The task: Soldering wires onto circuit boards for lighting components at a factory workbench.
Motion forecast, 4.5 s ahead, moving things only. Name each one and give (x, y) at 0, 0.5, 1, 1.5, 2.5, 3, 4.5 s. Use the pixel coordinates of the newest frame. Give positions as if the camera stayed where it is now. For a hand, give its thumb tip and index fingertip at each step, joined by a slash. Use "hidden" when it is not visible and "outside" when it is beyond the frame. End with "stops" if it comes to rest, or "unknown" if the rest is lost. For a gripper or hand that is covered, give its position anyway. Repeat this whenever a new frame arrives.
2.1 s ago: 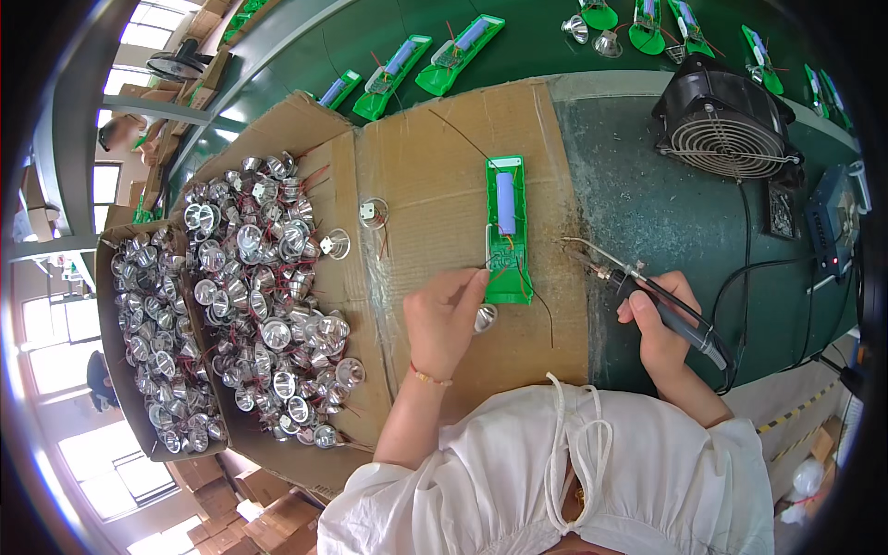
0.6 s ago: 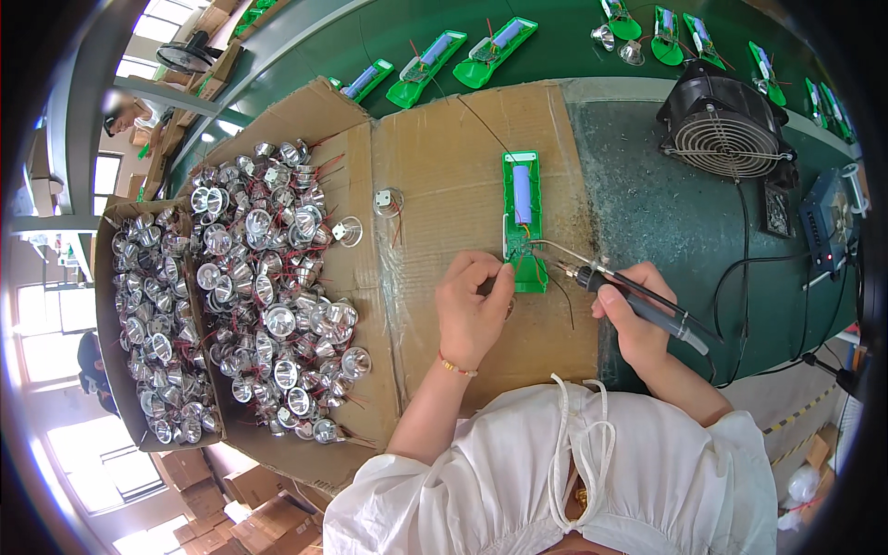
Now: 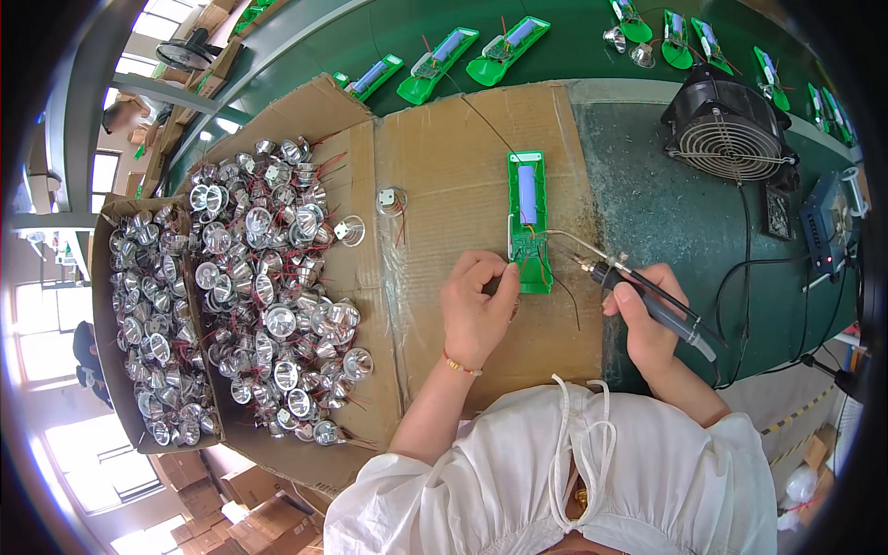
soldering iron: (649, 304) (671, 305) (669, 303) (676, 293) (642, 319) (644, 313) (639, 305)
green lamp housing with battery: (529, 222) (537, 219) (622, 41) stops
green lamp housing with battery: (508, 50) (508, 50) (540, 26) (526, 142) (523, 227) stops
silver reflector with wires: (511, 308) (520, 304) (642, 64) stops
silver reflector with wires: (391, 201) (391, 201) (391, 201) (391, 201) (500, 324) (521, 326) (519, 316)
left hand: (511, 266)/(508, 271) (506, 265)/(502, 266) (547, 51)/(529, 44) (537, 199)/(502, 170) (499, 283)/(494, 282) (525, 289)/(512, 296) (521, 270)/(512, 283)
right hand: (621, 285)/(628, 284) (648, 286)/(653, 285) (638, 283)/(644, 283) (651, 274)/(657, 275) (612, 310)/(623, 300) (610, 301)/(622, 298) (601, 292)/(610, 288)

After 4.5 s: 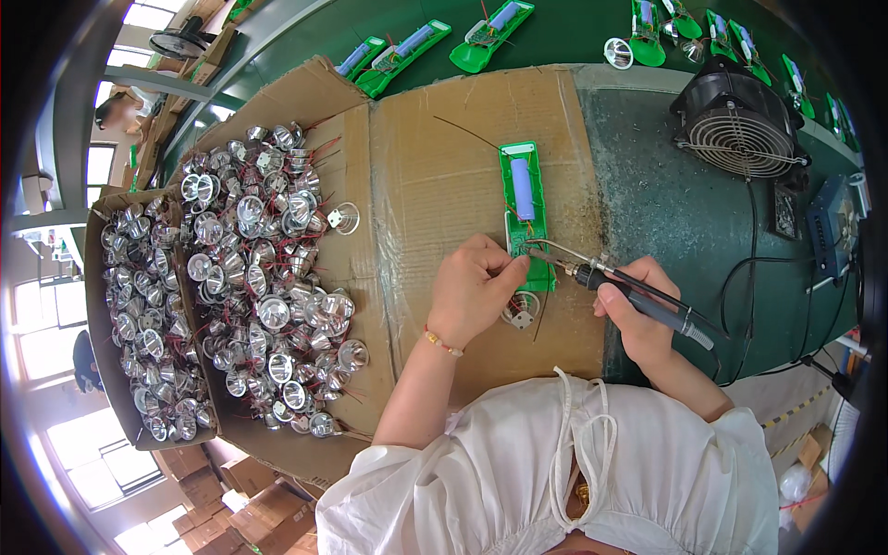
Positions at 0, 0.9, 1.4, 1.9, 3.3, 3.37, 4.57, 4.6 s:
soldering iron: (644, 301) (679, 302) (680, 302) (684, 287) (637, 291) (635, 291) (659, 305) (661, 308)
green lamp housing with battery: (526, 215) (550, 209) (632, 27) stops
green lamp housing with battery: (491, 36) (491, 36) (551, 4) (524, 147) (513, 213) stops
silver reflector with wires: (520, 309) (556, 299) (616, 70) stops
left hand: (522, 260)/(512, 273) (499, 253)/(494, 257) (529, 30)/(513, 18) (526, 218)/(504, 169) (498, 238)/(490, 238) (501, 237)/(492, 237) (510, 262)/(467, 215) (512, 272)/(462, 215)
right hand: (606, 285)/(615, 282) (652, 281)/(656, 278) (641, 274)/(648, 272) (658, 264)/(663, 264) (599, 279)/(610, 272) (597, 275)/(608, 270) (629, 285)/(634, 282) (631, 287)/(635, 284)

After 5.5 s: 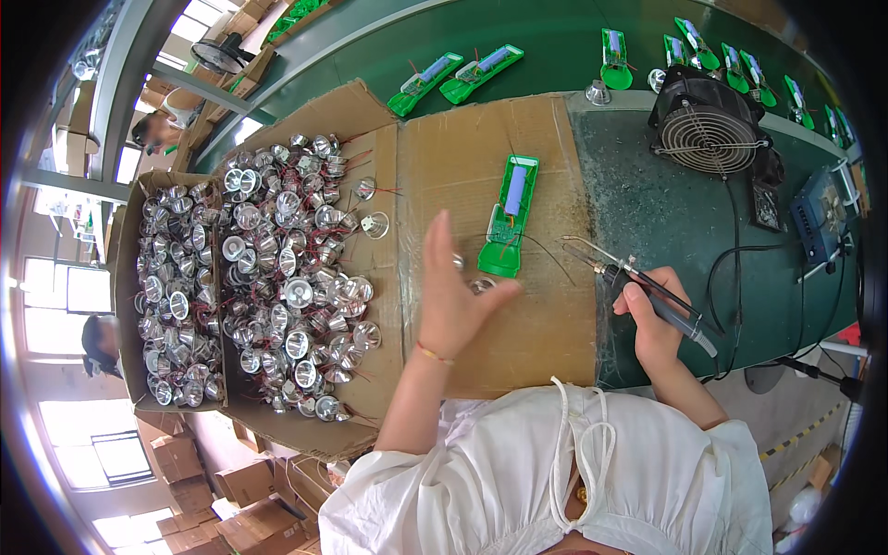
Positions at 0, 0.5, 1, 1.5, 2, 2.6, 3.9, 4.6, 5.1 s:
soldering iron: (660, 305) (653, 305) (646, 300) (612, 288) (615, 283) (612, 285) (674, 290) stops
green lamp housing with battery: (509, 215) (509, 215) (509, 215) (509, 215) (509, 215) (509, 215) (519, 199) (610, 61) (610, 61)
green lamp housing with battery: (481, 74) (481, 74) (481, 74) (481, 74) (481, 74) (481, 74) (481, 74) (530, 98) (528, 263)
silver reflector with wires: (457, 261) (457, 261) (462, 270) hidden hidden hidden (486, 281) (582, 85) (582, 85)
silver reflector with wires: (480, 287) (436, 292) (395, 296) stops
left hand: (493, 274)/(444, 215) (424, 245)/(398, 223) (473, 268)/(474, 257) (500, 255)/(493, 256) (499, 252)/(493, 254) (499, 252)/(494, 252) (493, 240)/(487, 247) (524, 157)/(497, 144) (382, 189)/(377, 192)
right hand: (631, 283)/(637, 283) (624, 284)/(631, 284) (614, 287)/(623, 283) (579, 277)/(589, 271) (584, 268)/(593, 268) (577, 272)/(586, 270) (643, 273)/(649, 270) (646, 261)/(653, 259) (650, 261)/(656, 261)

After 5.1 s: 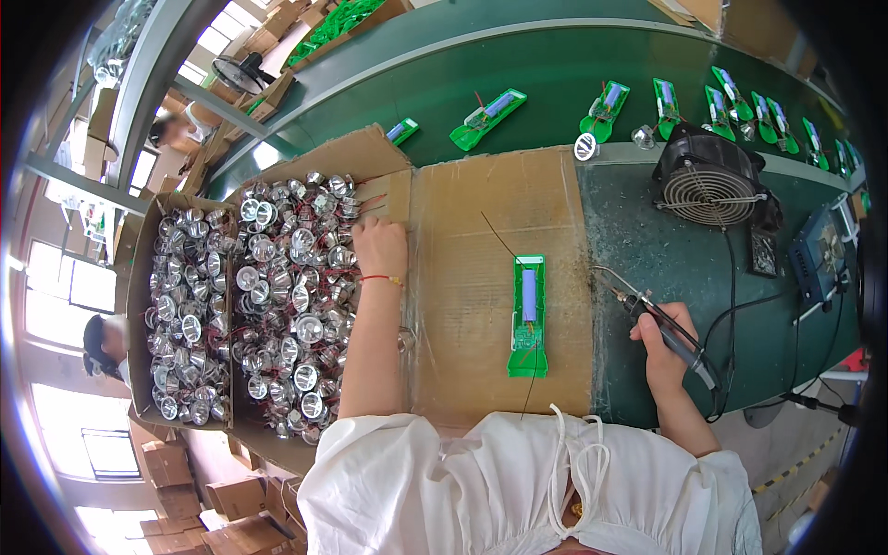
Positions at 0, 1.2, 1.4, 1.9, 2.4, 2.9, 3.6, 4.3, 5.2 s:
soldering iron: (672, 336) (631, 381) (640, 381) (646, 383) (626, 375) (628, 377) (667, 358) stops
green lamp housing with battery: (529, 315) (529, 315) (529, 315) (529, 315) (529, 315) (529, 315) (534, 310) (610, 102) (610, 102)
green lamp housing with battery: (487, 119) (487, 119) (487, 119) (487, 119) (487, 119) (487, 119) (487, 119) (524, 117) (525, 289)
silver reflector with wires: hidden hidden hidden (488, 384) (510, 383) (511, 385) (511, 384) (583, 121) (583, 121)
left hand: (394, 231)/(390, 233) (526, 347)/(516, 354) (526, 346)/(514, 354) (512, 372)/(510, 356) (521, 352)/(515, 358) (521, 352)/(516, 358) (514, 358)/(506, 356) (517, 154)/(501, 144) (452, 315)/(446, 315)
right hand: (646, 313)/(652, 312) (603, 372)/(610, 367) (612, 369)/(620, 363) (615, 370)/(623, 364) (596, 367)/(605, 363) (598, 366)/(606, 363) (641, 341)/(647, 339) (634, 339)/(642, 333) (642, 345)/(647, 343)

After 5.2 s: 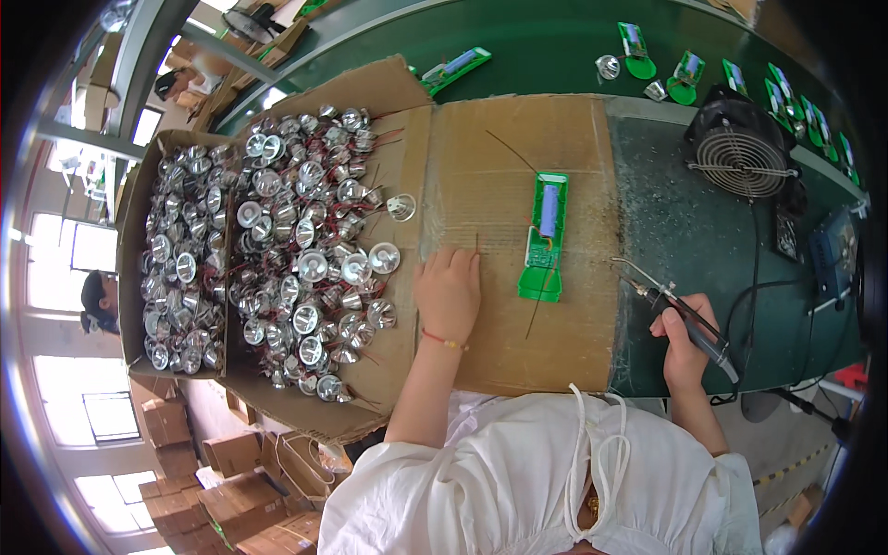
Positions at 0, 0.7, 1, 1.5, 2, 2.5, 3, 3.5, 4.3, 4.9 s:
soldering iron: (691, 330) (644, 327) (645, 328) (658, 328) (648, 325) (642, 317) (667, 315) (676, 310) (683, 302) (687, 308)
green lamp housing with battery: (545, 236) (545, 236) (545, 236) (545, 236) (545, 236) (545, 236) (557, 224) (612, 33) stops
green lamp housing with battery: (454, 69) (454, 69) (454, 69) (454, 69) (454, 69) (454, 69) (454, 69) (497, 54) (541, 220) (541, 220)
silver reflector with wires: hidden hidden hidden hidden hidden hidden (542, 274) (572, 44) stops
left hand: (468, 259)/(462, 259) (533, 269)/(525, 273) (537, 268)/(529, 272) (538, 269)/(530, 271) (527, 267)/(519, 270) (532, 263)/(523, 271) (536, 263)/(518, 267) (527, 55)/(511, 36) (388, 133)/(384, 132) (439, 150)/(437, 140)
right hand: (669, 307)/(673, 306) (609, 313)/(622, 306) (613, 311)/(623, 306) (631, 308)/(638, 304) (618, 307)/(627, 303) (612, 300)/(619, 298) (641, 295)/(646, 294) (650, 290)/(656, 291) (661, 278)/(664, 281) (660, 278)/(663, 282)

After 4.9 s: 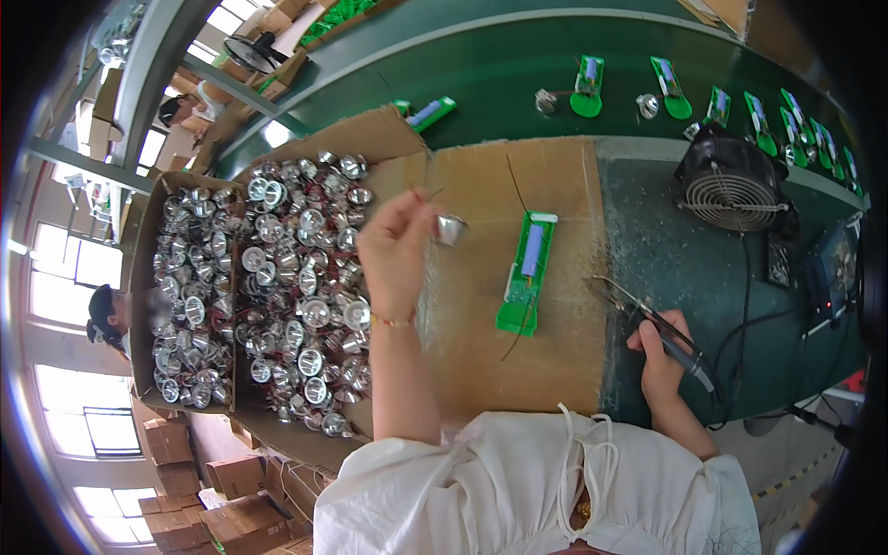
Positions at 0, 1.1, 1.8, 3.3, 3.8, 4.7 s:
soldering iron: (674, 347) (621, 355) (629, 350) (628, 349) (624, 348) (642, 348)
silver reflector with wires: (448, 229) (413, 216) stops
left hand: (430, 207)/(428, 196) (512, 310)/(505, 310) (514, 309)/(507, 310) (511, 300)/(505, 304) stops
right hand: (647, 319)/(650, 322) (589, 340)/(600, 337) (593, 332)/(602, 333) (597, 330)/(604, 330) (590, 330)/(600, 329) (615, 329)/(621, 327)

